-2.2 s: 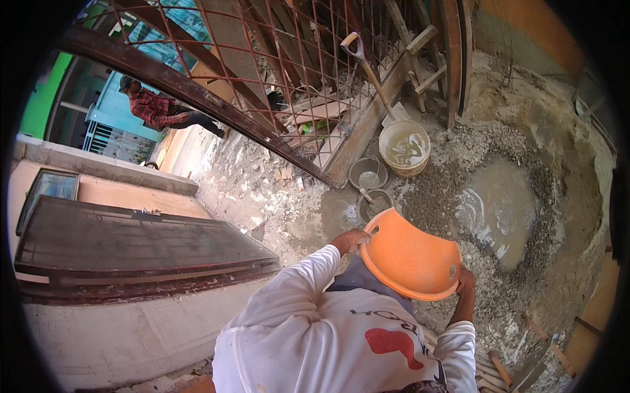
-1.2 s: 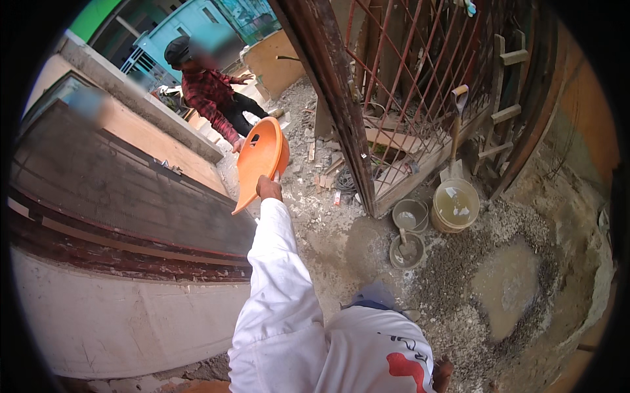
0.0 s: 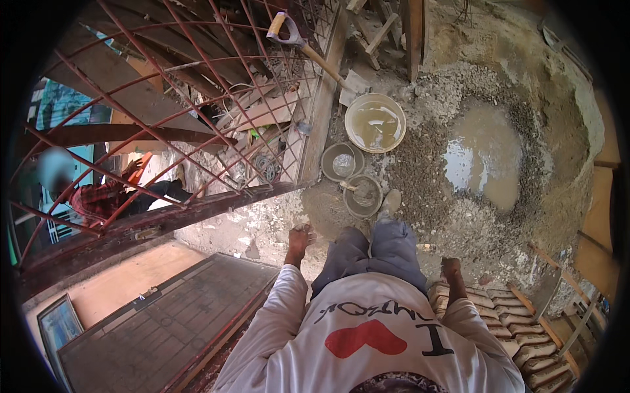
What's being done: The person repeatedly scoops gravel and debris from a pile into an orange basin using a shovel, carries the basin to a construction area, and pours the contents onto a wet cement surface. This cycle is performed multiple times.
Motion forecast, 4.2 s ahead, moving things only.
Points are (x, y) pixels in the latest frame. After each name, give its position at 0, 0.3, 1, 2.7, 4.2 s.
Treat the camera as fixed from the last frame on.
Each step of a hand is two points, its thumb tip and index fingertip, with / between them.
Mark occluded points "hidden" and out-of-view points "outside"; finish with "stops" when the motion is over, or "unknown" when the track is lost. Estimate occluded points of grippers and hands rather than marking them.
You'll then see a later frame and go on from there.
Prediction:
left hand: (308, 223)/(311, 225) (326, 191)/(330, 194) (358, 130)/(363, 137) (370, 144)/(367, 147) (361, 112)/(363, 118)
right hand: (439, 257)/(440, 263) (414, 182)/(417, 186) (383, 134)/(380, 136) (370, 133)/(365, 136) (377, 117)/(364, 117)

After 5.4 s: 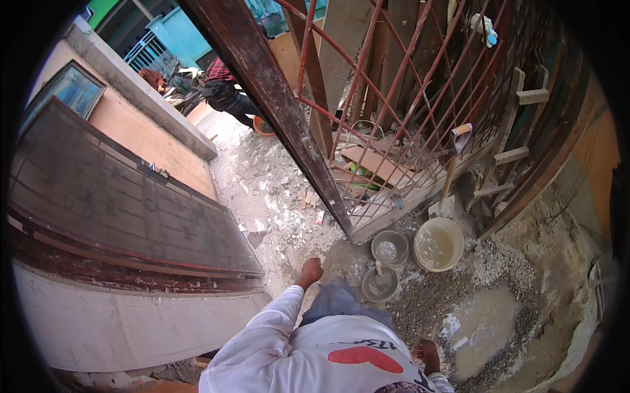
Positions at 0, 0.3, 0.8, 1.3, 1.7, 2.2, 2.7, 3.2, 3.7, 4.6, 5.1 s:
left hand: (326, 267)/(323, 265) (286, 296)/(285, 297) (268, 286)/(266, 285) (241, 281)/(242, 284) (250, 291)/(252, 293) (251, 293)/(253, 295) (230, 251)/(233, 251) (210, 226)/(213, 227) (213, 222)/(214, 223) (191, 163)/(193, 164) (191, 164)/(193, 165)
right hand: (424, 340)/(423, 342) (421, 340)/(418, 342) (407, 273)/(405, 276) (361, 278)/(361, 281) (356, 251)/(358, 254) (351, 236)/(353, 238) (322, 233)/(325, 237) (287, 201)/(290, 204) (267, 153)/(269, 156) (245, 143)/(246, 144) (236, 132)/(238, 135)

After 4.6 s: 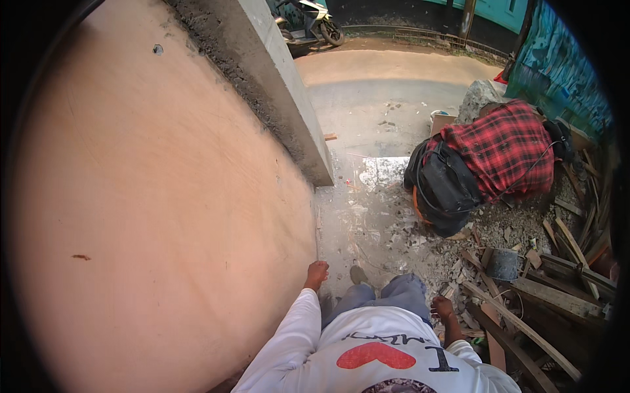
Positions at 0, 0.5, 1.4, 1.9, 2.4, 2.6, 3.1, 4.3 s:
left hand: (328, 266)/(328, 263) (324, 260)/(325, 260) (327, 185)/(327, 190) (347, 146)/(343, 151) (350, 136)/(349, 135) (352, 134)/(353, 132) (366, 128)/(365, 128) (364, 149)/(358, 154)
right hand: (433, 301)/(432, 301) (426, 261)/(425, 263) (408, 204)/(407, 215) (390, 179)/(387, 184) (386, 167)/(384, 172) (376, 170)/(375, 176) (381, 169)/(378, 173) (413, 242)/(407, 246)

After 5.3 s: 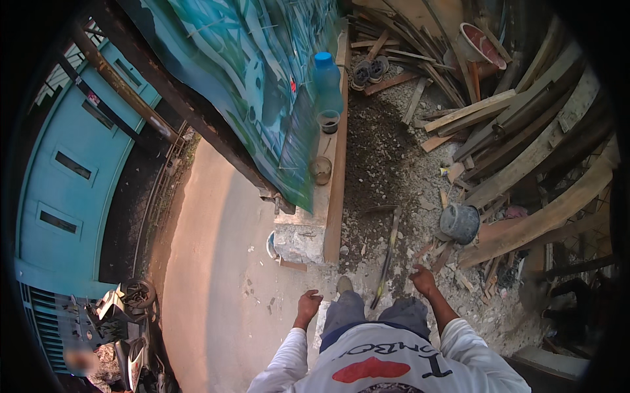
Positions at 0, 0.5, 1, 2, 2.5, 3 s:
blue water bottle: (327, 86) (327, 86) (335, 77) (399, 222) (389, 240) (374, 232)
left hand: (320, 298)/(315, 293) (314, 319)/(314, 320) (328, 332)/(330, 333) (410, 251)/(393, 204) (398, 264)/(395, 215) (388, 264)/(380, 211)
right hand: (409, 276)/(413, 268) (339, 93)/(348, 77) (327, 66)/(336, 51) (412, 206)/(424, 193) (413, 218)/(424, 206) (512, 196)/(511, 187)

